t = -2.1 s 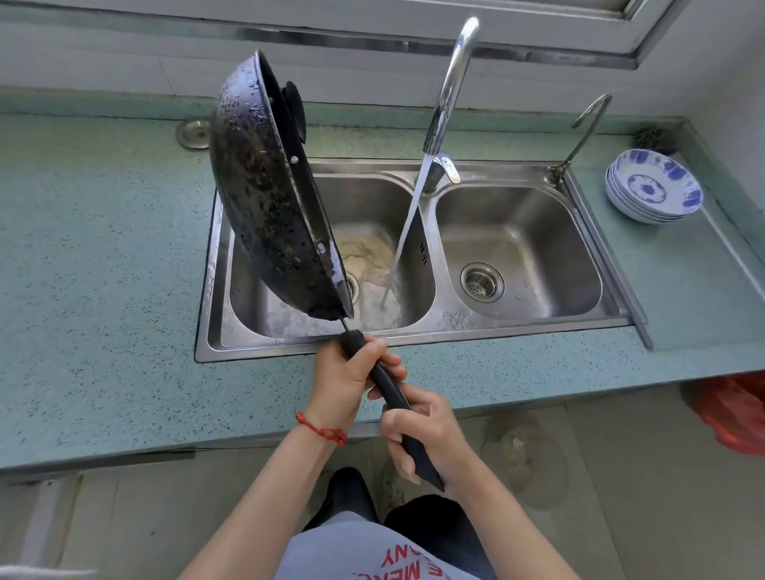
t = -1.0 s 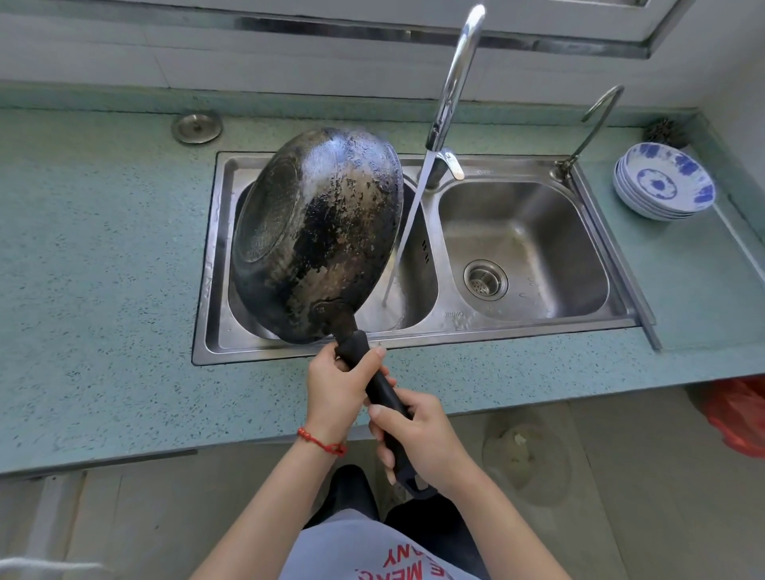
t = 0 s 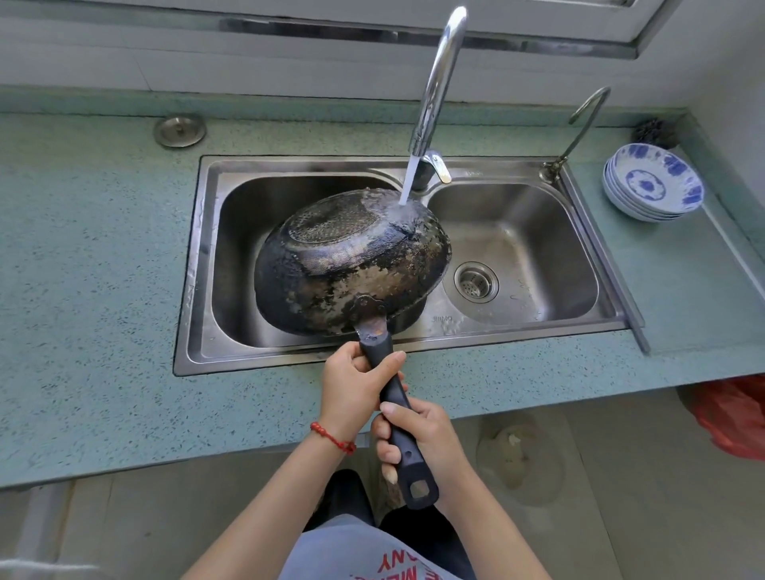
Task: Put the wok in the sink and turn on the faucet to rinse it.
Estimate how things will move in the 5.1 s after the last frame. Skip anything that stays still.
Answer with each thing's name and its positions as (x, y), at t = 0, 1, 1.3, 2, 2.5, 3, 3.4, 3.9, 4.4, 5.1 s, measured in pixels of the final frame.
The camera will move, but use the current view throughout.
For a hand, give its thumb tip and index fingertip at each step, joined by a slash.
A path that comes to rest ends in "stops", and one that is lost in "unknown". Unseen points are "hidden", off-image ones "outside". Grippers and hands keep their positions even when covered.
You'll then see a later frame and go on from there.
black wok with long handle: (353, 259) (388, 250) (395, 251) (378, 252) (363, 253) (396, 256) (400, 261) (366, 253) (332, 254) (278, 249)
left hand: (400, 354)/(387, 356) (430, 349)/(413, 350) (437, 353)/(420, 352) (421, 353)/(405, 352) (410, 353)/(396, 354) (435, 363)/(419, 361) (441, 367)/(424, 364) (413, 356)/(398, 357) (385, 353)/(377, 352) (380, 344)/(389, 360)
right hand: (375, 406)/(378, 416) (401, 398)/(407, 406) (412, 402)/(413, 410) (393, 403)/(397, 407) (383, 407)/(385, 410) (406, 416)/(407, 420) (410, 421)/(411, 425) (386, 411)/(388, 417) (356, 421)/(362, 424) (352, 425)/(364, 435)

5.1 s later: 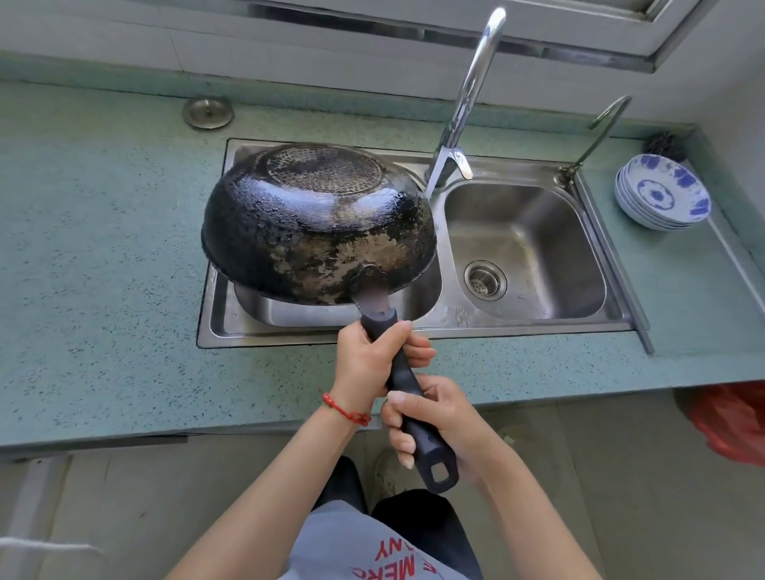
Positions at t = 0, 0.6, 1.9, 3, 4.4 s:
black wok with long handle: (319, 225) (267, 207) (310, 170) (322, 224) (345, 265)
left hand: (407, 323)/(417, 339) (400, 323)/(405, 337) (415, 329)/(424, 361) (392, 342)/(386, 346) (378, 327)/(382, 339)
right hand: (383, 394)/(394, 405) (386, 387)/(409, 419) (402, 408)/(400, 415) (395, 380)/(389, 413) (355, 350)/(358, 367)

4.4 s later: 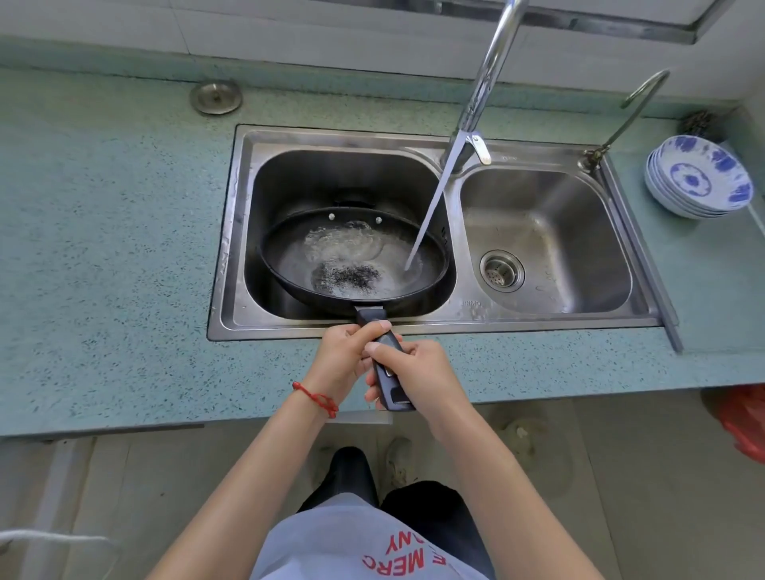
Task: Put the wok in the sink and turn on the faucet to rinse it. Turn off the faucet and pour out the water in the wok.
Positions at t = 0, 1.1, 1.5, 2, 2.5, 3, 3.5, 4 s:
black wok with long handle: (355, 257) (370, 244) (373, 243) (376, 241) (375, 241) (374, 243) (370, 250) (363, 255)
left hand: (389, 322)/(394, 334) (387, 325)/(384, 330) (380, 322)/(383, 324) (377, 321)/(380, 322) (387, 321)/(377, 325) (379, 323)/(377, 325) (373, 322)/(375, 325) (380, 312)/(375, 326)
right hand: (365, 347)/(368, 365) (370, 338)/(378, 356) (488, 229)/(473, 245) (486, 151)/(473, 164) (469, 162)/(462, 176) (458, 161)/(447, 174) (451, 199)/(440, 210) (380, 318)/(382, 350)

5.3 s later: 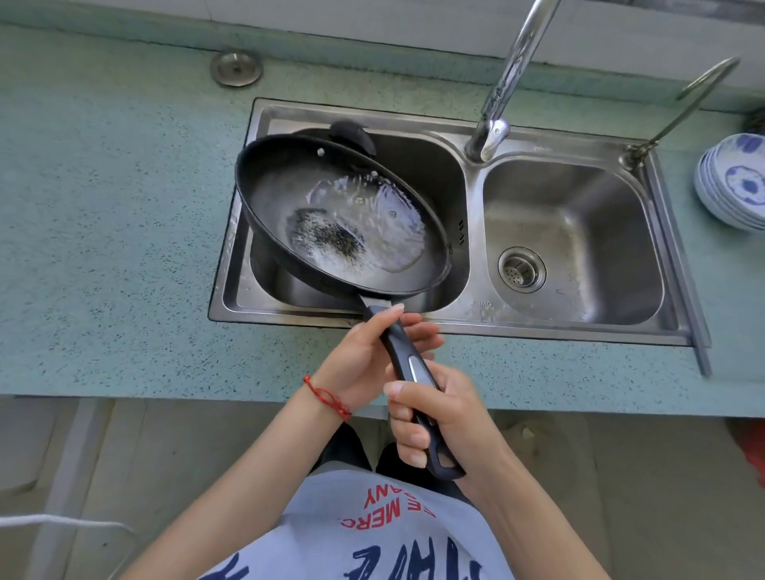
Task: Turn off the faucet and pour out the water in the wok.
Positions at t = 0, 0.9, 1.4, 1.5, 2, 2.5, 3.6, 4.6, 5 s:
black wok with long handle: (342, 218) (312, 204) (285, 165) (282, 151) (306, 155) (309, 168) (299, 170) (273, 166) (281, 171)
left hand: (402, 307)/(422, 319) (397, 324)/(391, 338) (387, 323)/(389, 337) (390, 322)/(392, 338) (397, 321)/(396, 343) (396, 330)/(395, 349) (393, 332)/(391, 352) (374, 327)/(370, 338) (376, 331)/(376, 347)
right hand: (384, 391)/(398, 384) (386, 410)/(389, 401) (384, 404)/(389, 401) (383, 406)/(388, 400) (380, 409)/(382, 402) (382, 417)/(383, 407) (373, 393)/(382, 409) (360, 373)/(362, 401) (364, 375)/(365, 403)

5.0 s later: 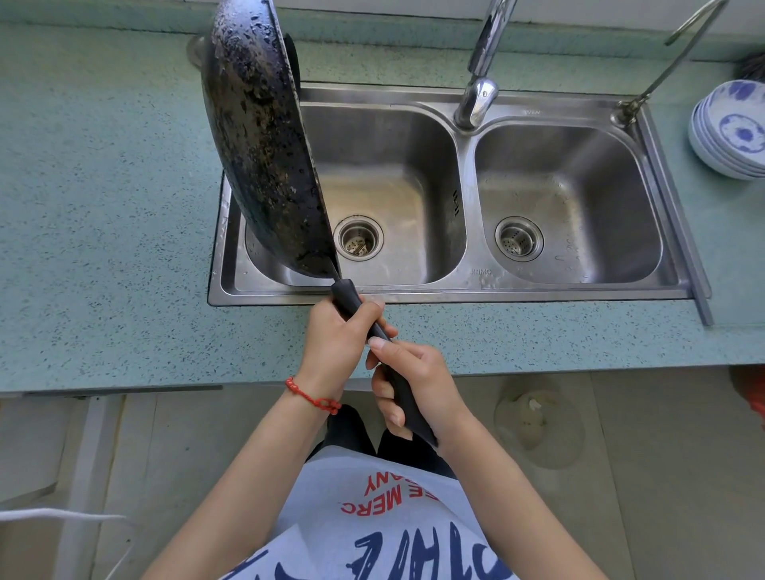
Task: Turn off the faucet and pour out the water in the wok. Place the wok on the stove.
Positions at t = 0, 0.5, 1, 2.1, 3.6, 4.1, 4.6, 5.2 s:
black wok with long handle: (267, 139) (264, 136) (195, 132) (70, 203) hidden hidden hidden hidden
left hand: (376, 300)/(377, 314) (372, 301)/(374, 315) (335, 297)/(338, 301) (305, 301)/(334, 330) outside outside outside outside
right hand: (367, 341)/(370, 368) (362, 344)/(364, 371) (315, 360)/(328, 372) (314, 388)/(320, 386) outside outside outside outside

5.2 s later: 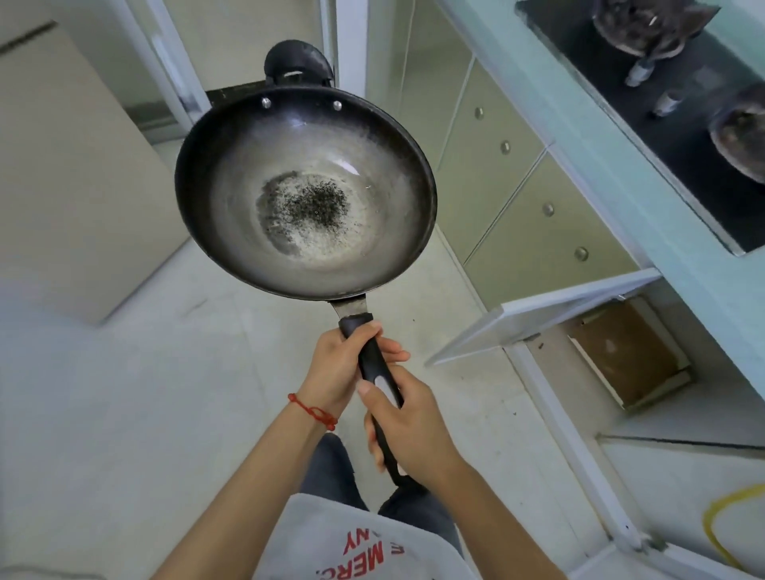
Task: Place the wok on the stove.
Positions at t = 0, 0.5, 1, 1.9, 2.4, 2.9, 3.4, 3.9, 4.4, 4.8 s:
black wok with long handle: (306, 193) (217, 96) (239, 17) outside outside outside outside outside outside outside
left hand: (379, 322)/(386, 335) (299, 211)/(306, 218) (314, 112)/(322, 116) outside outside outside outside outside outside outside
right hand: (360, 380)/(356, 383) (281, 250)/(281, 261) (306, 134)/(307, 142) outside outside outside outside outside outside outside

